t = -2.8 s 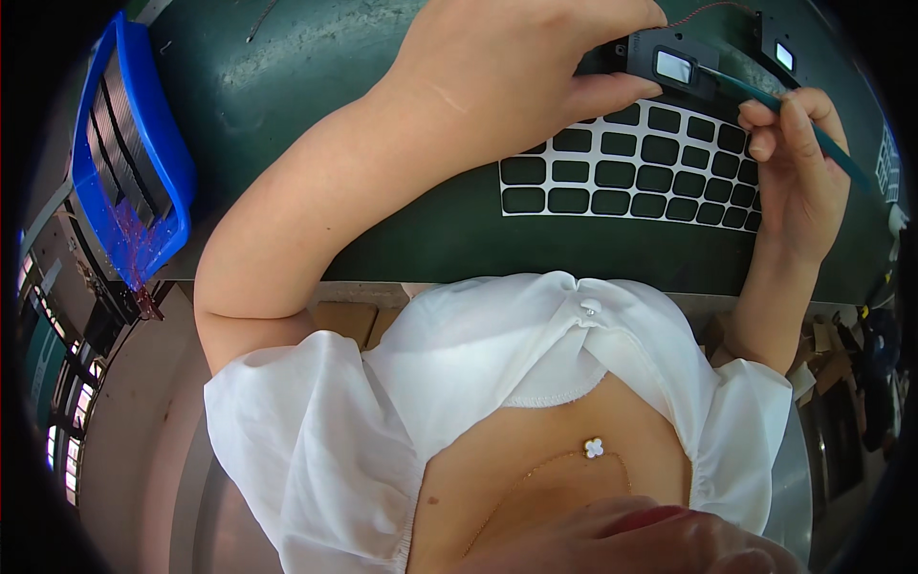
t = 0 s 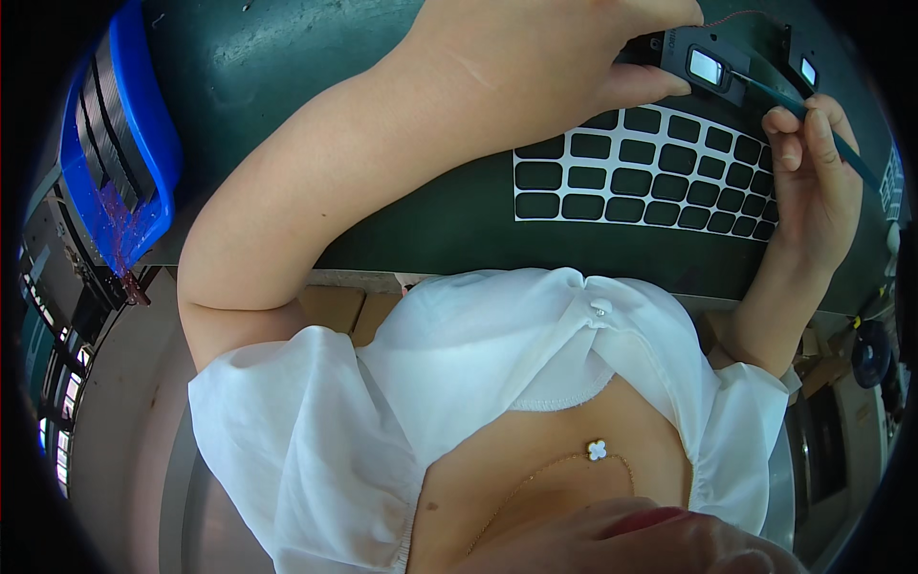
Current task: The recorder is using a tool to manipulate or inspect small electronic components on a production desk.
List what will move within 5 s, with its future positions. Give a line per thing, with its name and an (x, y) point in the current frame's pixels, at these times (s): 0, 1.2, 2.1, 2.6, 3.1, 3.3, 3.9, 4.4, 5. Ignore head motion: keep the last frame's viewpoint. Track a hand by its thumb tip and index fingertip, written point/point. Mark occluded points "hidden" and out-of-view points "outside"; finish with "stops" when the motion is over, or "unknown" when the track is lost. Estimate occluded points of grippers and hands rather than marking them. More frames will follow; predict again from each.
teal tweezers: (808, 118) (811, 127) (804, 205) (806, 152) (752, 139) (753, 137) (858, 170) (882, 182) (742, 186)
black wired speaker module: hidden (707, 66) (676, 56) (756, 86) (701, 85) (695, 84) (838, 85) (808, 72) (808, 72)
thin black rectangular gasket: (707, 67) (701, 64) (678, 57) (741, 78) (706, 88) (699, 87) (824, 73) hidden hidden
right hand: (828, 123)/(799, 102) (811, 114)/(789, 98) (767, 107)/(783, 103) (755, 118)/(775, 109) (718, 121)/(748, 120) (719, 125)/(747, 123) (831, 105)/(847, 97) unknown

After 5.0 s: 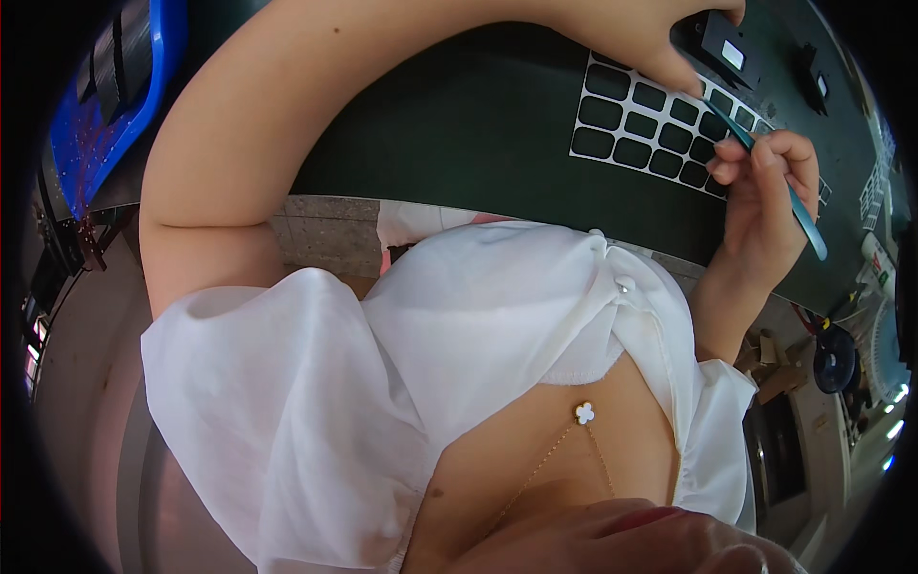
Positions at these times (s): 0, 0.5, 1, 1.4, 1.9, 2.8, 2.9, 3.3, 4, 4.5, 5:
teal tweezers: (770, 169) (767, 166) (776, 164) (768, 168) (787, 163) (834, 163) (826, 157) (824, 173) (821, 167) (810, 152) (822, 177)
white gasket backing sheet: (688, 136) (696, 143) (702, 143) (701, 143) (699, 136) (708, 172) stops
black wired speaker module: (732, 55) (744, 60) (744, 60) (744, 60) (744, 60) (733, 60) (738, 65) (757, 84) (749, 74) (734, 59) (750, 78)
thin black rectangular gasket: (684, 110) (684, 110) (684, 110) (684, 110) (692, 75) (761, 94) (751, 81) (757, 93) (751, 84) (731, 70) (731, 80)
left hand: (704, 87)/(722, 48) (700, 100)/(727, 55) (688, 120)/(730, 68) (687, 118)/(732, 67) (685, 105)/(722, 51) (681, 90)/(689, 49) (679, 92)/(686, 51) (696, 94)/(720, 54) (685, 91)/(706, 54) (665, 82)/(684, 40) (663, 72)/(705, 38)
right hand: (760, 155)/(762, 136) (753, 147)/(762, 141) (767, 154)/(776, 149) (752, 150)/(761, 144) (789, 166)/(793, 150) (844, 166)/(839, 149) (839, 167)/(834, 149) (831, 180)/(834, 171) (820, 170)/(827, 161) (809, 156)/(816, 148) (812, 172)/(818, 163)

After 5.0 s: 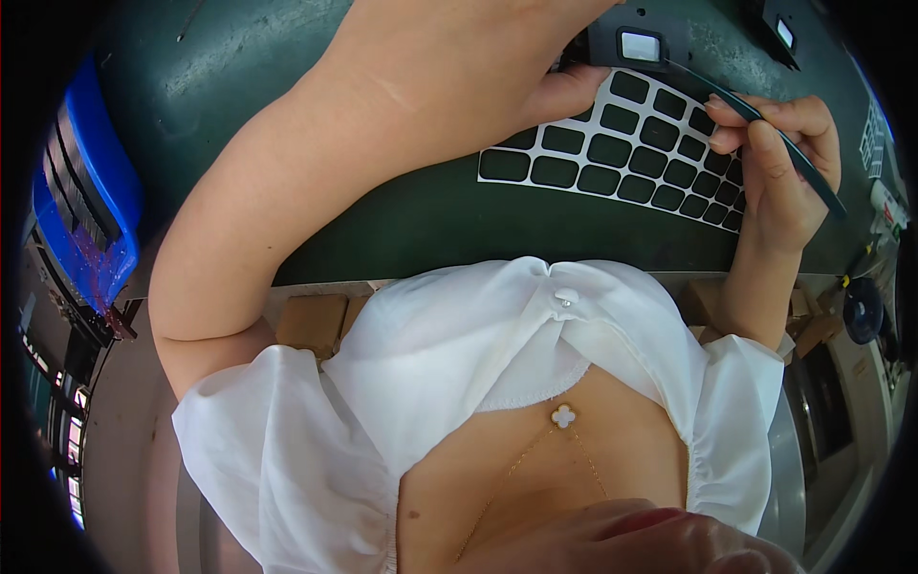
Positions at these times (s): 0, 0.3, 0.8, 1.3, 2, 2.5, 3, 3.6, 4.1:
teal tweezers: (772, 132) (768, 138) (765, 140) (790, 143) (773, 136) stops
thin black rectangular gasket: (641, 47) (637, 50) (630, 54) (689, 65) (661, 58) (662, 58) (663, 59) (658, 57) (648, 56)
left hand: (547, 74)/(578, 19) (582, 79)/(640, 14) (566, 73)/(596, 19) (573, 99)/(579, 41) (581, 95)/(583, 38) unknown
right hand: (757, 129)/(763, 116) (757, 129)/(765, 116) (755, 132)/(763, 121) (786, 147)/(793, 134) (775, 142)/(780, 127) unknown

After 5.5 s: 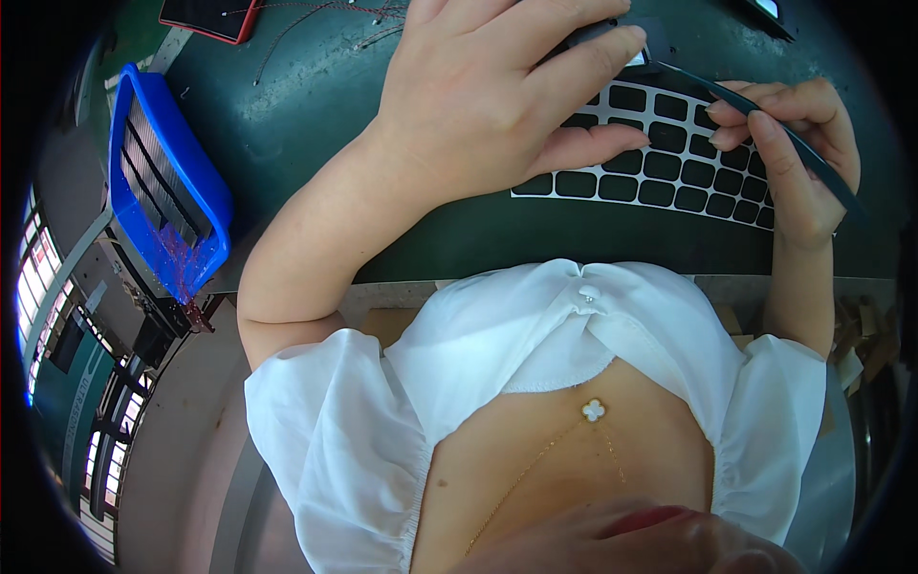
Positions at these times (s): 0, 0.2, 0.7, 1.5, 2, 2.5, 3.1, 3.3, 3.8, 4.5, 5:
teal tweezers: (773, 128) (769, 124) (792, 116) (775, 104) (739, 101) (753, 100) (768, 98) (795, 76) (794, 101) (773, 116) (775, 123)
black wired speaker module: (631, 53) (623, 53) (627, 54) (629, 48) (645, 41) (644, 41) (648, 40) (647, 35) (629, 42) (634, 74) (609, 71)
thin black rectangular gasket: (631, 53) (623, 53) (627, 54) (627, 49) (645, 42) (644, 41) (648, 40) (647, 35) (628, 43) (634, 73) (617, 68)
left hand: (633, 115)/(636, 46) (638, 134)/(652, 68) (617, 107)/(626, 40) (590, 96)/(586, 76) (600, 71)/(593, 28) (596, 62)/(583, 18) (607, 75)/(595, 37) (614, 81)/(603, 43) (580, 104)/(573, 51) (592, 98)/(597, 48) (591, 85)/(597, 35)
right hand: (761, 117)/(764, 105) (764, 116)/(766, 104) (789, 111)/(786, 103) (779, 108)/(784, 98) (730, 111)/(746, 93) unknown

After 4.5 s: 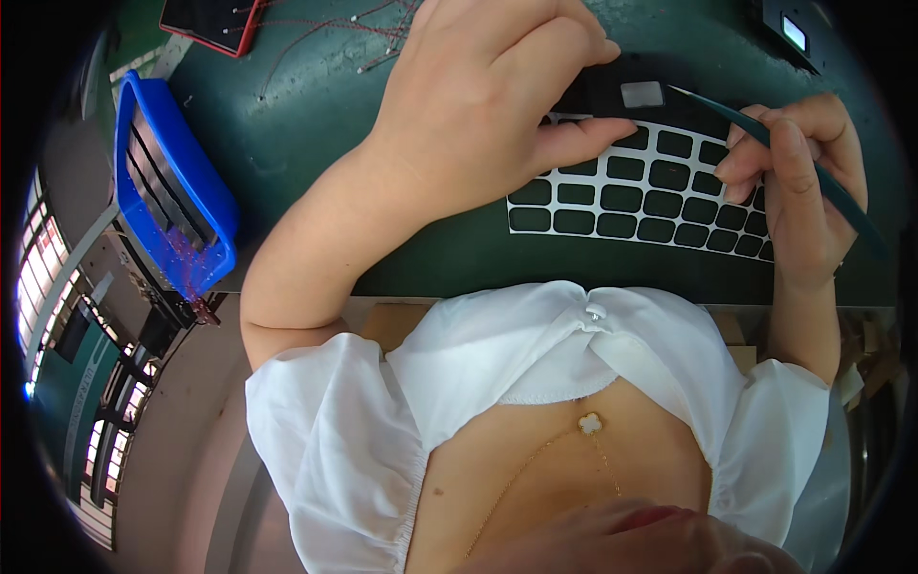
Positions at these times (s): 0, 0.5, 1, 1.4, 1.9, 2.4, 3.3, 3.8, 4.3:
teal tweezers: (785, 148) (786, 156) (812, 191) (702, 128) (872, 138) hidden (683, 168) (678, 167) (682, 177)
white gasket backing sheet: (680, 188) (680, 188) (680, 188) (680, 188) (680, 188) (680, 188) (683, 131) (668, 141) (676, 144)
black wired speaker module: (641, 93) (616, 88) (615, 83) (622, 87) hidden (783, 10) stops
black wired speaker module: hidden hidden hidden hidden (631, 61) (639, 39) (653, 33) stops
thin black rectangular gasket: (641, 93) (624, 87) (626, 82) (625, 89) hidden hidden hidden hidden hidden
left hand: (597, 117)/(603, 66) (596, 103)/(604, 52) (603, 102)/(614, 44) (579, 93)/(597, 48) (594, 72)/(607, 19) (606, 107)/(615, 39) (631, 81)/(648, 47) (629, 94)/(636, 38) (633, 86)/(638, 25)
right hand: (784, 125)/(761, 122) (782, 121)/(770, 121) (768, 140)/(781, 108) (674, 119)/(680, 90) unknown

